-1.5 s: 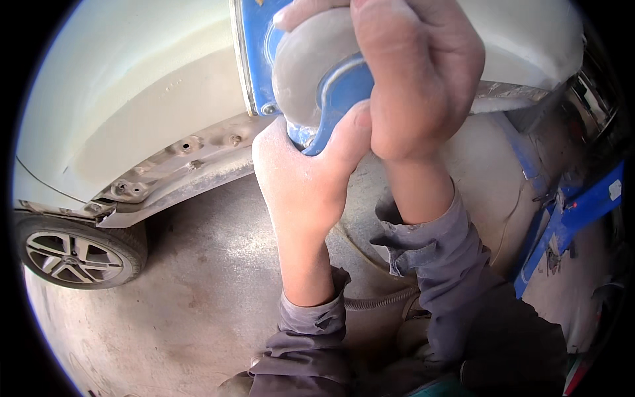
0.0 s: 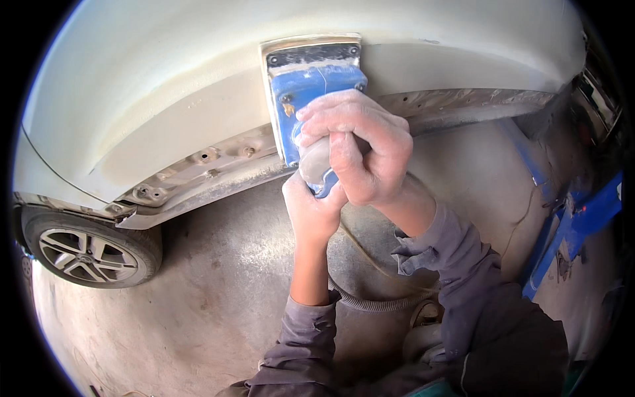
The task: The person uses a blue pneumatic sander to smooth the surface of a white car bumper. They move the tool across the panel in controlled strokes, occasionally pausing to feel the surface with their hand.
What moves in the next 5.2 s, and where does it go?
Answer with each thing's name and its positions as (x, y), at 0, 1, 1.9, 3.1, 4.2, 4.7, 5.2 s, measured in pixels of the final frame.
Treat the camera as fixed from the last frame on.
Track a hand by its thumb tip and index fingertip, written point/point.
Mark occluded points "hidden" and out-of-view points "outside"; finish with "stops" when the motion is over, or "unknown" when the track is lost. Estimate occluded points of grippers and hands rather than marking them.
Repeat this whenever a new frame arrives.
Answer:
blue pneumatic sander: (316, 109) (332, 110) (322, 71) (376, 94) (357, 111) (356, 132) (341, 116)
grey corrugated hose: (372, 305) (405, 280) (411, 277) (416, 269) (414, 278) (411, 283) (412, 273)
left hand: (352, 161)/(335, 154) (364, 157)/(352, 148) (349, 124)/(345, 144) (409, 131)/(387, 129) (385, 166)/(369, 160) (375, 176)/(364, 169) (365, 174)/(353, 161)
right hand: (338, 125)/(316, 126) (357, 136)/(337, 133) (352, 62)/(328, 64) (419, 67)/(391, 67) (386, 132)/(370, 131) (375, 154)/(360, 150) (365, 143)/(348, 140)

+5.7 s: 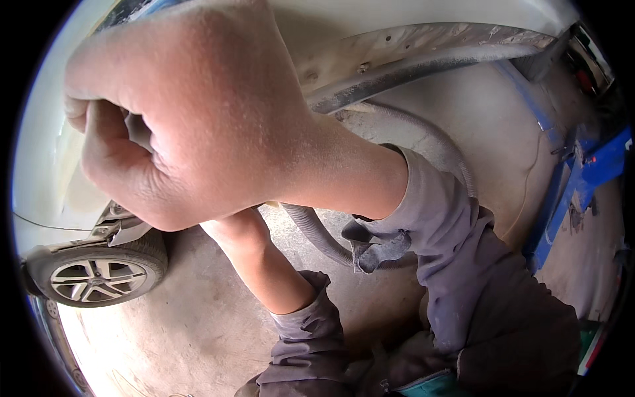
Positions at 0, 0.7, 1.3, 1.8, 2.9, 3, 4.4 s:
blue pneumatic sander: (144, 15) (173, 102) (227, 104) (145, 188) (383, 14) (388, 17) (403, 76)
grey corrugated hose: (332, 248) (334, 290) (321, 289) (443, 142) (477, 175) (479, 184) (488, 222)
left hand: (223, 168)/(212, 146) (247, 159)/(250, 144) (285, 163)/(278, 141) (312, 202)/(306, 191) (412, 104)/(384, 98) (414, 104)/(386, 97) (420, 122)/(402, 119)
right hand: (137, 127)/(139, 130) (188, 133)/(162, 143) (240, 134)/(214, 140) (183, 291)/(178, 275) (439, 58)/(455, 56) (430, 59)/(445, 55) (428, 91)/(417, 88)

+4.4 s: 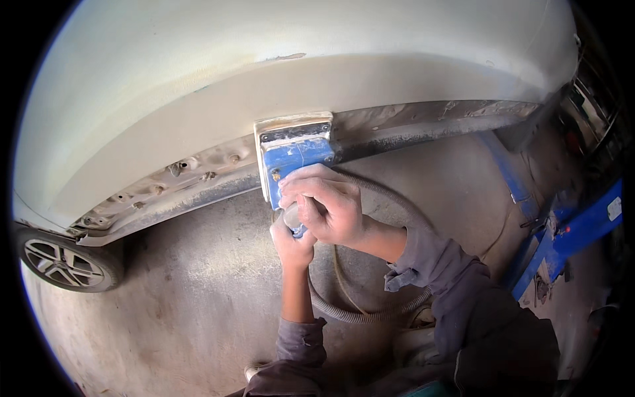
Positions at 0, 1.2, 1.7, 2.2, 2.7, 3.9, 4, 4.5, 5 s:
blue pneumatic sander: (296, 167) (283, 143) (251, 128) (269, 103) (224, 65) (232, 27) (231, 54) (230, 95) (239, 115)
grey corrugated hose: (362, 318) (339, 318) (300, 304) (313, 308) (359, 277) (390, 275) (383, 276) (296, 326) (280, 322)
left hand: (315, 211)/(307, 202) (325, 201)/(305, 183) (295, 194)/(287, 170) (314, 144)/(302, 143) (269, 148)/(276, 146) (282, 139)/(276, 131) (286, 148)/(282, 140) (290, 142)/(279, 144) (308, 173)/(283, 160)
right hand: (298, 192)/(286, 189) (286, 173)/(271, 168) (268, 137)/(243, 133) (300, 57)/(251, 48) (240, 61)/(242, 53) (140, 109)/(158, 107) (169, 133)/(181, 135) (240, 76)/(212, 75) (247, 109)/(221, 98)

